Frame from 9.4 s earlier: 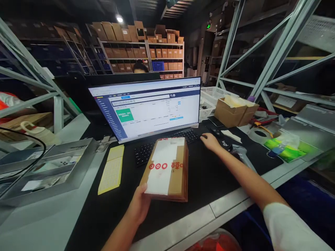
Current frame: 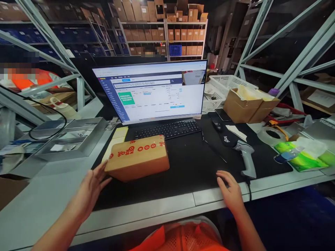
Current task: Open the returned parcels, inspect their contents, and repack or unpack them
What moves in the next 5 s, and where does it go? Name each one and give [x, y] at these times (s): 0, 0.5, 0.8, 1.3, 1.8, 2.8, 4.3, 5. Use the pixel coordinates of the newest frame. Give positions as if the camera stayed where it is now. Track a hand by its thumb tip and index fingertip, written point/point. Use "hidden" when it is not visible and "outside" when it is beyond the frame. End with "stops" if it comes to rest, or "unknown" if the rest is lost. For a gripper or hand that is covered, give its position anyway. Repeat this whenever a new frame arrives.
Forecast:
cardboard parcel with red-printed tape: [138, 158] [142, 166] [136, 170] [134, 170] [133, 170] [86, 201] [125, 173] [125, 172]
black utility knife: [220, 156] [213, 151] [211, 167] [164, 191] [167, 181] [160, 158] [159, 183] [165, 175]
left hand: [98, 165]/[110, 157] [141, 180]/[160, 145] [152, 199]/[151, 170] [151, 192]/[142, 168] [151, 190]/[141, 168] [30, 238]/[13, 222] [143, 190]/[137, 186] [142, 189]/[138, 186]
right hand: [219, 177]/[216, 174] [218, 156]/[221, 155] [206, 169]/[206, 161] [172, 194]/[168, 181] [175, 184]/[171, 174] [161, 161]/[162, 163] [167, 180]/[163, 175] [175, 173]/[170, 168]

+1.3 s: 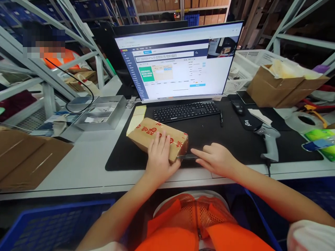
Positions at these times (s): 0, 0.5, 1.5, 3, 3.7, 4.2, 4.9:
cardboard parcel with red-printed tape: [158, 139] [158, 139] [122, 158] [152, 141] stops
black utility knife: [189, 157] [191, 149] [184, 129] [182, 150] [188, 145] [186, 142] [185, 146]
left hand: [176, 157]/[170, 135] [176, 156]/[169, 134] [89, 175]/[75, 164] [170, 155]/[165, 150] [169, 153]/[166, 149] stops
right hand: [197, 160]/[192, 150] [199, 152]/[194, 144] [186, 132]/[185, 135] [192, 149]/[186, 145] [198, 144]/[192, 140] [195, 144]/[188, 139] [194, 146]/[188, 142]

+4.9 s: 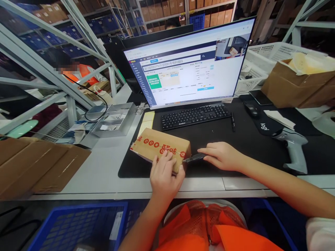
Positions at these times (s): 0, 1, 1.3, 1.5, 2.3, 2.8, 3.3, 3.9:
cardboard parcel with red-printed tape: [161, 149] [175, 150] [179, 150] [180, 148] [180, 148] [183, 152] [179, 146] [183, 149]
black utility knife: [194, 158] [202, 142] [192, 142] [170, 160] [225, 133] [229, 135] [234, 139] [234, 139]
left hand: [179, 165]/[177, 162] [152, 161]/[145, 149] [168, 173]/[163, 164] [170, 170]/[170, 163] [168, 162]/[170, 159] [188, 144]/[200, 126] [184, 120]/[188, 118] [171, 170]/[169, 166]
right hand: [204, 158]/[198, 152] [206, 142]/[198, 146] [201, 146]/[198, 143] [187, 162]/[179, 154] [235, 138]/[234, 132] [213, 141]/[210, 133] [211, 147]/[204, 139] [196, 142]/[191, 147]

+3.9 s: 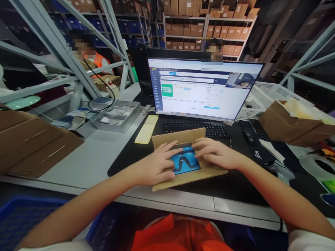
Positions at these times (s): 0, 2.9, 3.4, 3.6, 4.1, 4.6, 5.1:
cardboard parcel with red-printed tape: [186, 160] [211, 136] [67, 136] [69, 138] [73, 143] stops
blue sunglasses box: [185, 160] [175, 166] [186, 163] [186, 163] [189, 161] [193, 162] [203, 158]
left hand: [174, 179]/[172, 175] [172, 189]/[162, 142] [78, 167]/outside unknown
right hand: [202, 157]/[196, 161] [223, 165]/[214, 149] [229, 167]/[227, 153] [229, 162]/[225, 152] [217, 170]/[209, 158] [212, 176]/[218, 152] [229, 154]/[222, 146]

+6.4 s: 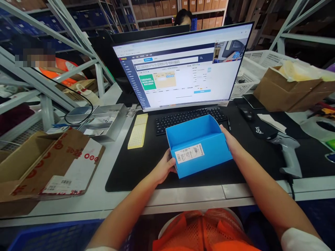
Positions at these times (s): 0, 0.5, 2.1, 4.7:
blue sunglasses box: [199, 146] [198, 149] [158, 140] hidden
left hand: [175, 158]/[177, 147] [170, 152]/[181, 153] [117, 159]/[126, 142] unknown
right hand: [218, 124]/[210, 134] [220, 127]/[210, 134] [147, 170]/[147, 162] [154, 151]/[156, 149]

